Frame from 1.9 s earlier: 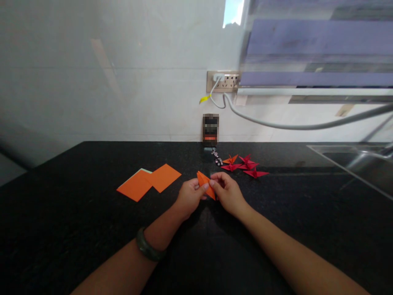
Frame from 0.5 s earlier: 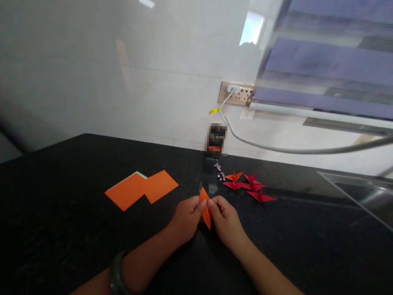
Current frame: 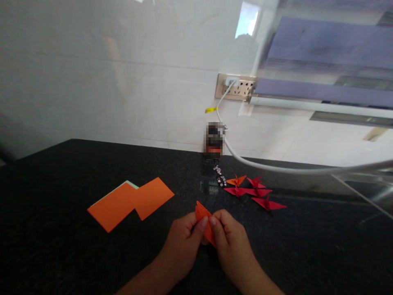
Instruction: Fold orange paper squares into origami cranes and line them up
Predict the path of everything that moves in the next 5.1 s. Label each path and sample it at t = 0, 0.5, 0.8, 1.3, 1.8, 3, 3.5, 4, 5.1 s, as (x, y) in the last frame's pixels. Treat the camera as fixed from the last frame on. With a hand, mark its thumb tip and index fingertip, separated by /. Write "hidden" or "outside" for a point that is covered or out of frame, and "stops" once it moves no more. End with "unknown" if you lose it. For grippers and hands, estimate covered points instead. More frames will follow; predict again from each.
partly folded orange origami paper: (206, 222) (204, 225) (200, 229) (200, 224) (199, 224) (202, 226) (200, 228) (199, 229) (202, 219)
left hand: (207, 218)/(210, 232) (210, 216)/(209, 225) (207, 214)/(204, 224) (207, 215)/(206, 220) (205, 216)/(204, 223) (209, 220)/(203, 226) (208, 221)/(206, 222) (206, 218)/(201, 227) (207, 214)/(207, 214)
right hand: (211, 219)/(209, 233) (210, 218)/(210, 231) (206, 223)/(205, 233) (209, 221)/(209, 224) (207, 223)/(202, 225) (211, 224)/(204, 230) (208, 225)/(208, 238) (208, 227)/(204, 235) (205, 230)/(204, 229)

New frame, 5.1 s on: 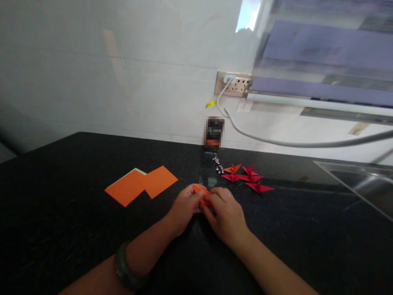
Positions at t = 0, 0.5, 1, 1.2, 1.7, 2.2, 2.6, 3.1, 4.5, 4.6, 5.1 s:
partly folded orange origami paper: (203, 195) (203, 193) (203, 191) (206, 194) (207, 193) (206, 195) (210, 206) (206, 203) (205, 195) stops
left hand: (207, 191)/(207, 192) (206, 188)/(207, 188) (210, 194)/(208, 185) (207, 194)/(208, 186) (209, 193)/(209, 195) (206, 193)/(204, 199) (210, 203)/(208, 208) (205, 198)/(207, 202) (205, 197)/(208, 195) stops
right hand: (205, 203)/(204, 203) (209, 200)/(204, 203) (210, 200)/(205, 203) (211, 199)/(211, 190) (209, 193)/(210, 196) (206, 195)/(208, 199) (206, 195)/(209, 199) (208, 197)/(207, 201) (213, 195)/(206, 193) stops

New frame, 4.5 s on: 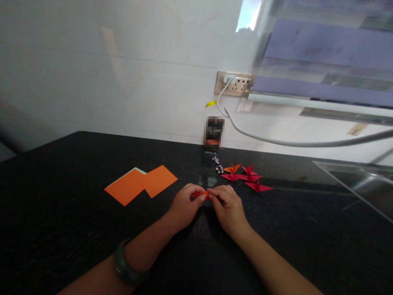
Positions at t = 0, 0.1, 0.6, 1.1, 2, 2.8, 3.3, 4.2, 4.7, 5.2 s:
left hand: (204, 197)/(207, 195) (205, 197)/(207, 195) (203, 196)/(206, 196) (204, 197)/(206, 198) (208, 194)/(207, 193) (207, 193)/(207, 196) (206, 195)/(202, 201) (203, 191)/(203, 198) (206, 191)/(208, 196) (206, 195)/(208, 201)
right hand: (212, 194)/(205, 192) (212, 194)/(206, 193) (211, 196)/(205, 193) (210, 193)/(205, 193) (209, 191)/(210, 196) (208, 193)/(206, 197) (207, 195)/(204, 198) (207, 194)/(208, 201) (212, 189)/(211, 195) (210, 191)/(212, 191)

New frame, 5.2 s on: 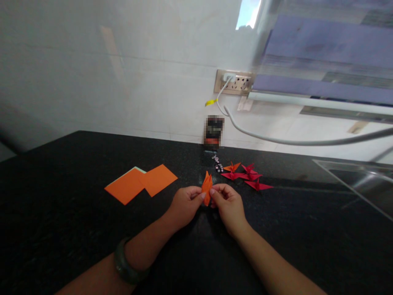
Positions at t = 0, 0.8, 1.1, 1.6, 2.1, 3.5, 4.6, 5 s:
left hand: (206, 194)/(208, 200) (205, 193)/(206, 205) (205, 195)/(211, 201) (204, 195)/(209, 201) (204, 196)/(206, 203) (206, 190)/(204, 190) (206, 193)/(204, 196) (205, 190)/(205, 194)
right hand: (210, 189)/(212, 190) (213, 192)/(212, 196) (213, 193)/(208, 194) (210, 195)/(203, 194) (211, 197)/(203, 196) (213, 189)/(210, 196) stops

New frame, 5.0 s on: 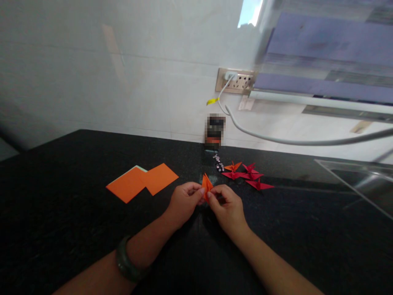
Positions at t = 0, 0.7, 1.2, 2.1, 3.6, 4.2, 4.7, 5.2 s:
right hand: (210, 194)/(209, 197) (209, 197)/(203, 198) (210, 198)/(201, 196) (208, 193)/(207, 192) (211, 193)/(210, 196) (210, 195)/(207, 199) (211, 198)/(207, 203) (208, 200)/(199, 195)

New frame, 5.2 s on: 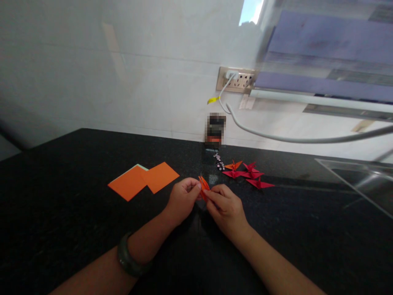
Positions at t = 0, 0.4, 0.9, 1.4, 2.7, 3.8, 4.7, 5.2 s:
partly folded orange origami paper: (204, 188) (206, 185) (206, 183) (207, 183) (207, 191) (213, 204) (208, 196) (202, 187)
left hand: (202, 184)/(203, 189) (206, 186)/(208, 191) (208, 189)/(209, 192) (208, 188)/(210, 192) (207, 188)/(209, 194) (214, 200)/(219, 210) (211, 194)/(205, 202) (204, 186)/(198, 195)
right hand: (209, 198)/(199, 194) (209, 195)/(202, 194) (209, 198)/(200, 192) (210, 195)/(202, 195) (209, 190)/(206, 192) (211, 192)/(218, 198) (212, 186)/(211, 195) (204, 194)/(208, 204)

